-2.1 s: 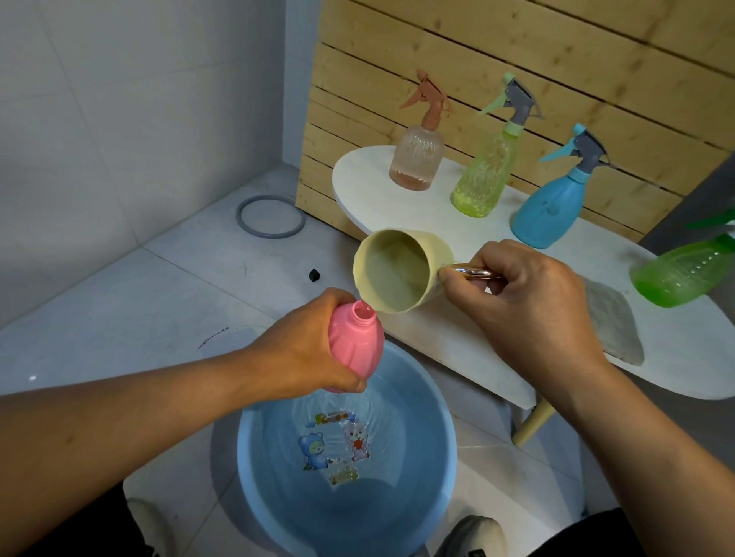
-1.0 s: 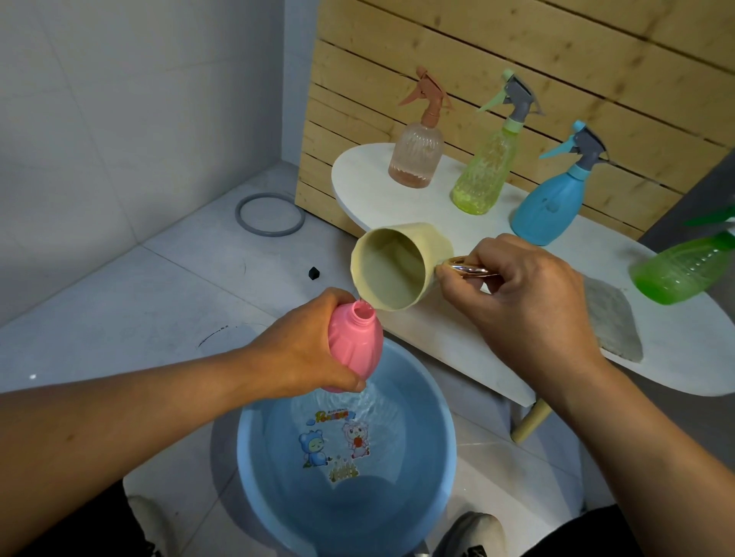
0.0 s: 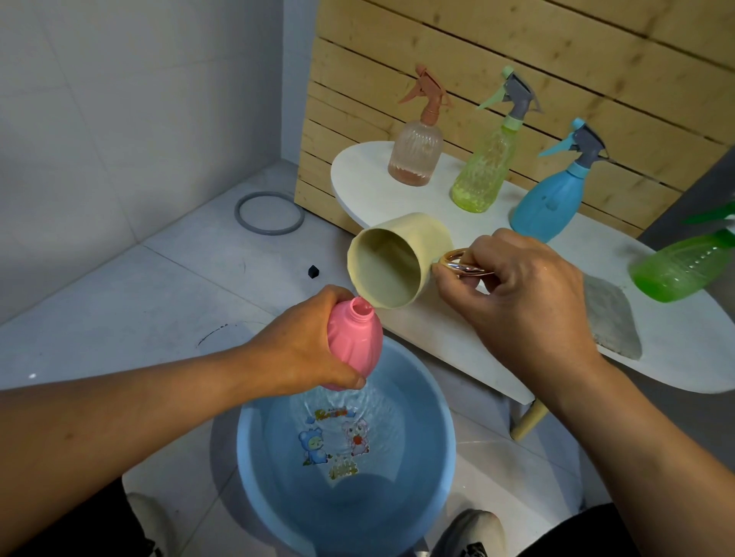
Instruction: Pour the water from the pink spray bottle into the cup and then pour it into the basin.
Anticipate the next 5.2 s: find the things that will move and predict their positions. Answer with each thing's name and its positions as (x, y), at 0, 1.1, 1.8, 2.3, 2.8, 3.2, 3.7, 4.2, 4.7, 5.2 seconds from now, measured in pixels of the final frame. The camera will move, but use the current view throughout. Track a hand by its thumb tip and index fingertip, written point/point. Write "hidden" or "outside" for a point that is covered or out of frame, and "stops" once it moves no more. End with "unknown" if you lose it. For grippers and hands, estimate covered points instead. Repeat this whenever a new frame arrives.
pink spray bottle: (355, 338) (355, 337) (354, 336) (353, 334) (352, 325) (348, 318) (350, 325) (347, 322) (325, 320) (330, 331)
cream cup with gold ring handle: (400, 258) (397, 250) (392, 247) (388, 242) (402, 235) (386, 332) (380, 393) (355, 412) (368, 358) (416, 270)
left hand: (368, 391)/(364, 299) (369, 390)/(365, 298) (369, 386)/(363, 299) (370, 385)/(364, 294) (371, 373)/(360, 286) (364, 364)/(356, 281) (371, 369)/(357, 291) (366, 365)/(352, 288) (343, 366)/(331, 284) (347, 377)/(334, 296)
right hand: (445, 260)/(465, 285) (439, 256)/(466, 280) (438, 254)/(461, 275) (432, 255)/(461, 272) (444, 245)/(461, 288) (407, 326)/(411, 349) (394, 399)/(390, 397) (374, 415)/(380, 427) (393, 364)/(413, 371) (459, 270)/(487, 292)

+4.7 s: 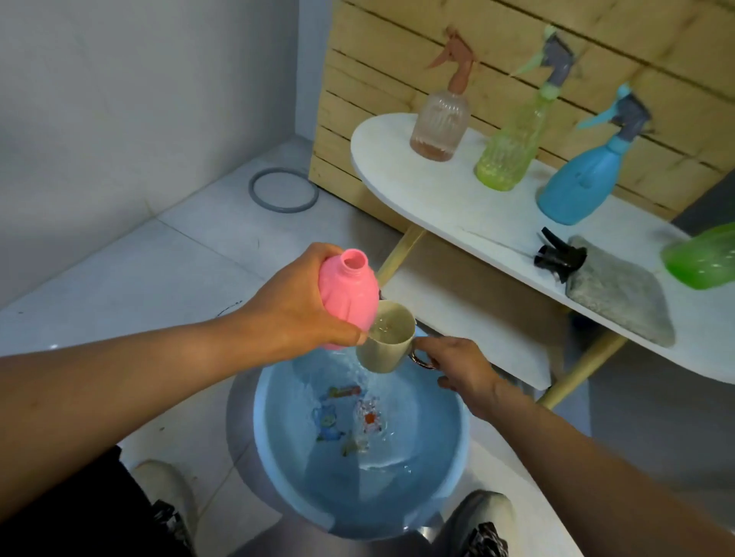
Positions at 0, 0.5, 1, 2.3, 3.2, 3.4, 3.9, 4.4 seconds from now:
pink spray bottle: (348, 295) (353, 306) (355, 307) (362, 310) stops
cream cup with gold ring handle: (387, 336) (446, 245) (423, 232) (412, 234) stops
left hand: (366, 342)/(355, 257) (370, 353)/(357, 270) (371, 351)/(359, 268) (379, 359)/(365, 269) stops
right hand: (413, 344)/(433, 352) (493, 245)/(523, 269) (475, 230)/(510, 270) (464, 237)/(502, 271) (463, 235)/(498, 270) (463, 236)/(499, 270) (463, 236)/(495, 271) (460, 237)/(491, 271)

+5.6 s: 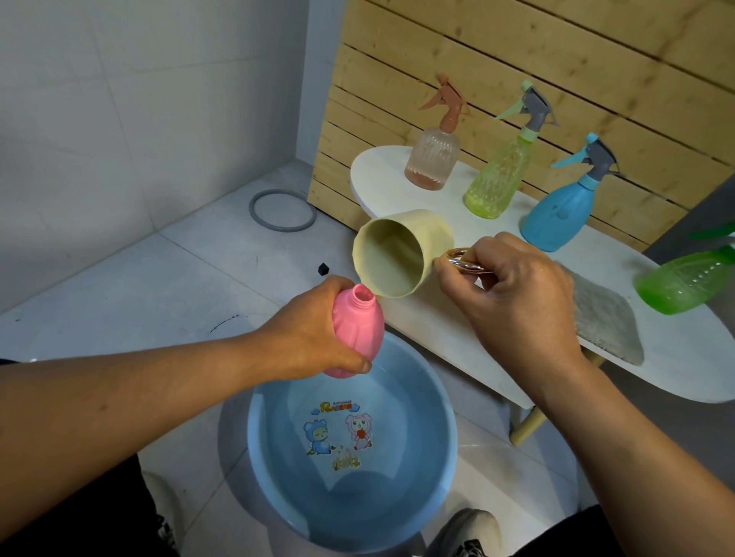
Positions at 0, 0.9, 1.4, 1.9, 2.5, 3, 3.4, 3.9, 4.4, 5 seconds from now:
pink spray bottle: (357, 326) (357, 327) (358, 328) (358, 328) (357, 328) (352, 317) (360, 316) (352, 318) (339, 316) (352, 316)
cream cup with gold ring handle: (403, 253) (402, 250) (401, 248) (397, 244) (391, 238) (405, 271) (387, 377) (369, 406) (385, 334) (410, 244)
left hand: (373, 370)/(364, 288) (374, 372)/(365, 288) (375, 374)/(366, 289) (376, 373)/(367, 290) (376, 372)/(369, 289) (372, 358)/(367, 280) (379, 357)/(372, 279) (371, 356)/(358, 284) (358, 356)/(345, 283) (373, 359)/(359, 280)
right hand: (442, 259)/(469, 284) (443, 259)/(466, 282) (440, 259)/(467, 282) (436, 256)/(463, 279) (432, 259)/(459, 278) (438, 266)/(442, 293) (406, 380)/(407, 394) (385, 411)/(387, 417) (410, 334)/(428, 351) (460, 235)/(492, 275)

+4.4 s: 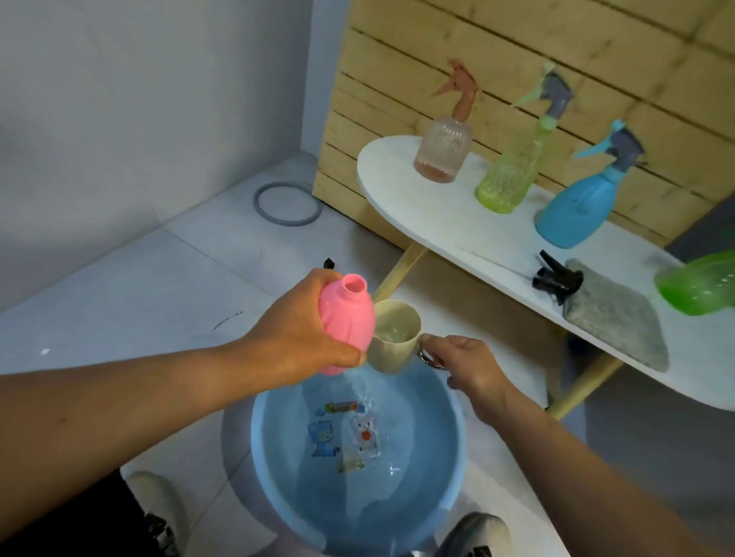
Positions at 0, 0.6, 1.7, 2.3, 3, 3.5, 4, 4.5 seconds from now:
pink spray bottle: (346, 319) (360, 320) (365, 323) (366, 322) (363, 325) (374, 318) (377, 318) (389, 260)
cream cup with gold ring handle: (394, 335) (419, 244) (393, 247) (397, 249) (424, 271) (412, 353) (423, 325) (442, 176)
left hand: (365, 362)/(352, 283) (381, 365)/(367, 280) (387, 370)/(372, 279) (388, 372)/(373, 280) (386, 369)/(373, 282) (394, 356)/(381, 280) (394, 360)/(384, 283) (416, 297)/(399, 210)
right hand: (419, 335)/(439, 355) (480, 234)/(515, 279) (468, 235)/(517, 275) (467, 237)/(501, 272) (476, 257)/(479, 296) (430, 395)/(434, 394) (432, 346)/(433, 355) (496, 203)/(476, 214)

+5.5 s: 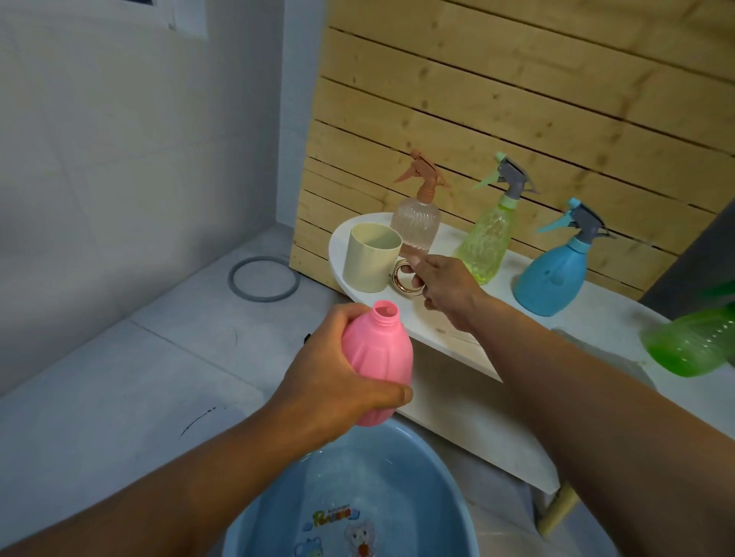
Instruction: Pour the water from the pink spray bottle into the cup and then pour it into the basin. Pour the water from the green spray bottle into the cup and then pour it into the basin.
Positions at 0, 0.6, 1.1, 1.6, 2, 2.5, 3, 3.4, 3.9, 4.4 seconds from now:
pink spray bottle: (378, 358) (380, 360) (393, 360) (412, 368) (411, 371) (395, 384) (385, 388) (384, 400) (396, 424) (399, 445)
black trigger spray head: (550, 370) (550, 370) (550, 370) (548, 369) (543, 361) (561, 232) (517, 243) (439, 328) (438, 399) (445, 412)
left hand: (414, 399)/(378, 307) (414, 401)/(379, 309) (428, 395)/(390, 312) (447, 405)/(408, 321) (444, 409)/(409, 323) (432, 425)/(395, 334) (420, 431)/(388, 336) (420, 447)/(387, 348) (429, 468)/(403, 367) (427, 497)/(417, 388)
right hand: (413, 256)/(403, 267) (411, 252)/(404, 267) (521, 307)/(536, 320) (530, 336)/(559, 365) (515, 344)/(532, 361) (523, 231)/(568, 218) (450, 260)/(514, 199) (408, 358)/(422, 283) (419, 398)/(401, 349) (424, 409)/(394, 361)

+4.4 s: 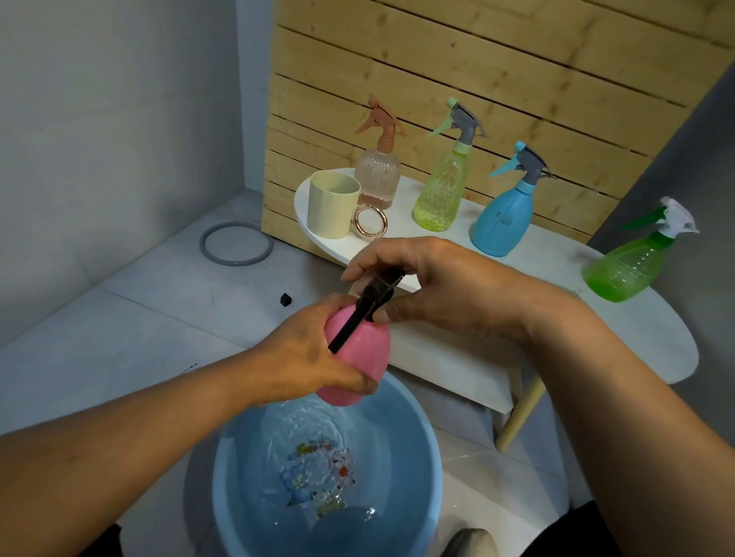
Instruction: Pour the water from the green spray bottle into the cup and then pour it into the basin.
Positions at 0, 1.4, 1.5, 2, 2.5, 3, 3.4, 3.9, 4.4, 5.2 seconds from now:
pink spray bottle: (356, 353) (344, 318) (343, 318) (331, 303) (339, 310) (358, 314) (365, 345) (375, 303) (447, 246) (613, 199)
black trigger spray head: (376, 294) (355, 241) (355, 241) (346, 228) (359, 234) (380, 241) (396, 269) (383, 227) (461, 150) (646, 125)
left hand: (379, 390)/(371, 307) (384, 340)/(346, 270) (383, 337)/(349, 275) (373, 321)/(328, 254) (374, 331)/(339, 259) (383, 341)/(370, 273) (377, 372)/(386, 314) (402, 338)/(381, 250) (466, 286)/(455, 203) (616, 225)/(581, 188)
right hand: (372, 315)/(345, 276) (331, 280)/(354, 263) (323, 285)/(361, 261) (341, 278)/(342, 262) (414, 236)/(389, 228) (411, 273)/(393, 249) (375, 297)/(364, 280) (373, 238)/(388, 248) (488, 167)/(484, 130) (659, 126)/(658, 121)

